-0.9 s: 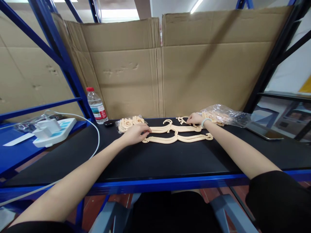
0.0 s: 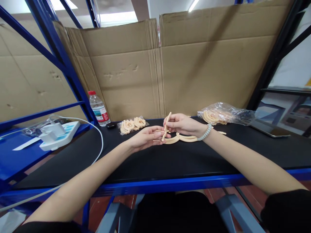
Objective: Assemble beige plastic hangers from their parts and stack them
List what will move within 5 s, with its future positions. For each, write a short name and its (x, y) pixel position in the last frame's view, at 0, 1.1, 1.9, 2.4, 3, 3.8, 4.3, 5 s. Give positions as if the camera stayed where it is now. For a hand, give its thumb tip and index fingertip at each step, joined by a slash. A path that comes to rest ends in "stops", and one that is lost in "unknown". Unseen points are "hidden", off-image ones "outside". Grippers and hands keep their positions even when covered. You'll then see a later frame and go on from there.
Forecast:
beige hanger end piece: (167, 126) (150, 120) (145, 120) (147, 120) (147, 120) (146, 120) stops
beige hanger body with hook: hidden (173, 127) (179, 116) (181, 117) (185, 117) (184, 118) stops
left hand: (163, 135)/(167, 132) (158, 129)/(154, 128) (155, 128)/(152, 126) (157, 129)/(155, 128) (156, 128)/(154, 129) (156, 128)/(152, 127) (155, 128)/(151, 128) (154, 129)/(148, 128)
right hand: (166, 124)/(166, 125) (183, 130)/(183, 131) (185, 121)/(179, 116) (181, 117)/(182, 118) (181, 119)/(182, 123) (179, 120)/(184, 127) (179, 119)/(181, 126) (179, 120)/(179, 126)

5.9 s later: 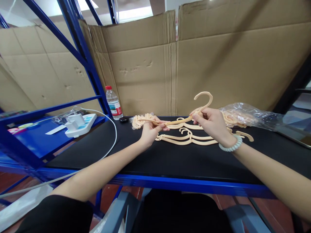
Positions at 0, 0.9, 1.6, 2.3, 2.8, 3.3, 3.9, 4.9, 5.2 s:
beige hanger end piece: (150, 121) (159, 121) (152, 140) (153, 140) hidden hidden (159, 139) (160, 134) (160, 134)
beige hanger body with hook: (196, 115) (200, 117) (191, 134) (192, 137) stops
left hand: (168, 124)/(163, 125) (156, 117)/(153, 117) (154, 141)/(155, 140) (155, 138)/(155, 138) (170, 147)/(170, 145) (168, 145)/(172, 138) (154, 141)/(162, 132) (155, 130)/(158, 131) (153, 131)/(156, 131)
right hand: (193, 114)/(192, 119) (195, 118)/(199, 119) (188, 131)/(193, 127) (192, 133)/(196, 133) (197, 147)/(201, 144) (208, 146)/(202, 137) (223, 150)/(215, 138) (233, 141)/(220, 134) (238, 142)/(224, 132)

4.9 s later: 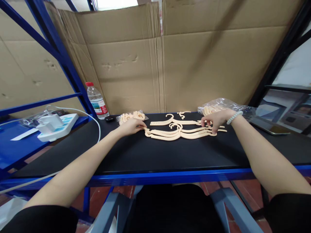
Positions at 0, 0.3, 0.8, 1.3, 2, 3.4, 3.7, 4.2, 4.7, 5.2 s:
beige hanger end piece: (145, 131) (145, 132) (145, 132) (144, 139) stops
beige hanger end piece: (181, 116) (181, 116) (181, 116) (181, 116) (181, 116) (180, 114) (180, 113) (165, 102) (148, 111) (147, 112)
left hand: (144, 129)/(146, 129) (142, 129)/(145, 129) (141, 129)/(144, 129) (138, 128)/(142, 126) (141, 123)/(143, 123) (148, 129)/(150, 130) (148, 129)/(151, 130) (168, 118)/(168, 116) (161, 115)/(158, 117) (159, 117)/(156, 115)
right hand: (215, 134)/(205, 128) (220, 134)/(208, 127) (218, 130)/(211, 127) unknown

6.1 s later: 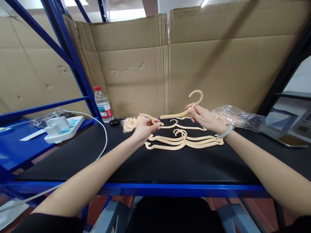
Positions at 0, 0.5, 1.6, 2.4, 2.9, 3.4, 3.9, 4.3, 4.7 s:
beige hanger end piece: (151, 118) (148, 116) (153, 117) (152, 117) (148, 118) (144, 122) (151, 123) (143, 150) hidden
beige hanger body with hook: (190, 111) (192, 114) (197, 125) (196, 126) (193, 126) (196, 120) (197, 122) (185, 138) (186, 146)
left hand: (161, 125)/(159, 122) (159, 122)/(154, 123) (163, 126)/(159, 127) (162, 126)/(157, 126) (159, 125)/(155, 125) (161, 126)/(161, 126) (136, 116)/(134, 115) (164, 151)/(167, 142) (160, 153)/(159, 151)
right hand: (189, 110)/(186, 111) (189, 115)/(189, 119) (188, 129)/(185, 126) (186, 131)/(182, 128) (181, 130)/(179, 129) (185, 123)/(191, 129) (189, 123)/(194, 126) (181, 137)/(184, 132) (183, 136)/(184, 130)

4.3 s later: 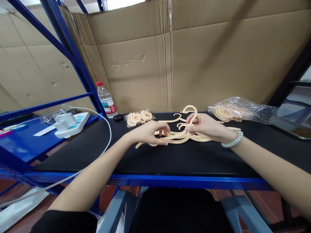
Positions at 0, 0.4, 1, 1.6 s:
beige hanger body with hook: (189, 131) (190, 139) (192, 140) (190, 137)
left hand: (168, 144)/(170, 135) (163, 146)/(163, 144) (167, 145)/(167, 139) (164, 139)/(166, 138)
right hand: (185, 130)/(188, 125) (187, 129)/(187, 124) (217, 146)/(199, 125) (216, 142)/(200, 132)

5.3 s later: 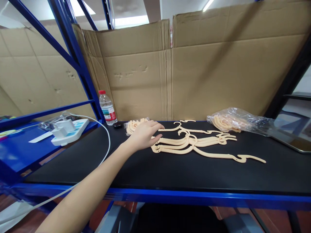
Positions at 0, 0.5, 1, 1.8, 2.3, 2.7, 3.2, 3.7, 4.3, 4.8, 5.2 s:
beige hanger end piece: (187, 121) (187, 121) (187, 121) (185, 121) (191, 125) (196, 117) (166, 122) (160, 120) (155, 119) (150, 117) (148, 118)
beige hanger body with hook: (180, 127) (180, 127) (180, 127) (180, 127) (180, 127) (180, 127) hidden hidden (181, 126) (180, 115) (191, 110)
left hand: (161, 135)/(164, 130) (161, 136)/(164, 132) (162, 137)/(165, 133) (163, 139)/(166, 136) (163, 140)/(166, 137) (164, 140)/(167, 137) (172, 135)/(172, 128) (167, 125)/(164, 127) (161, 121)/(157, 124) (156, 119)/(153, 122) (160, 123)/(157, 120)

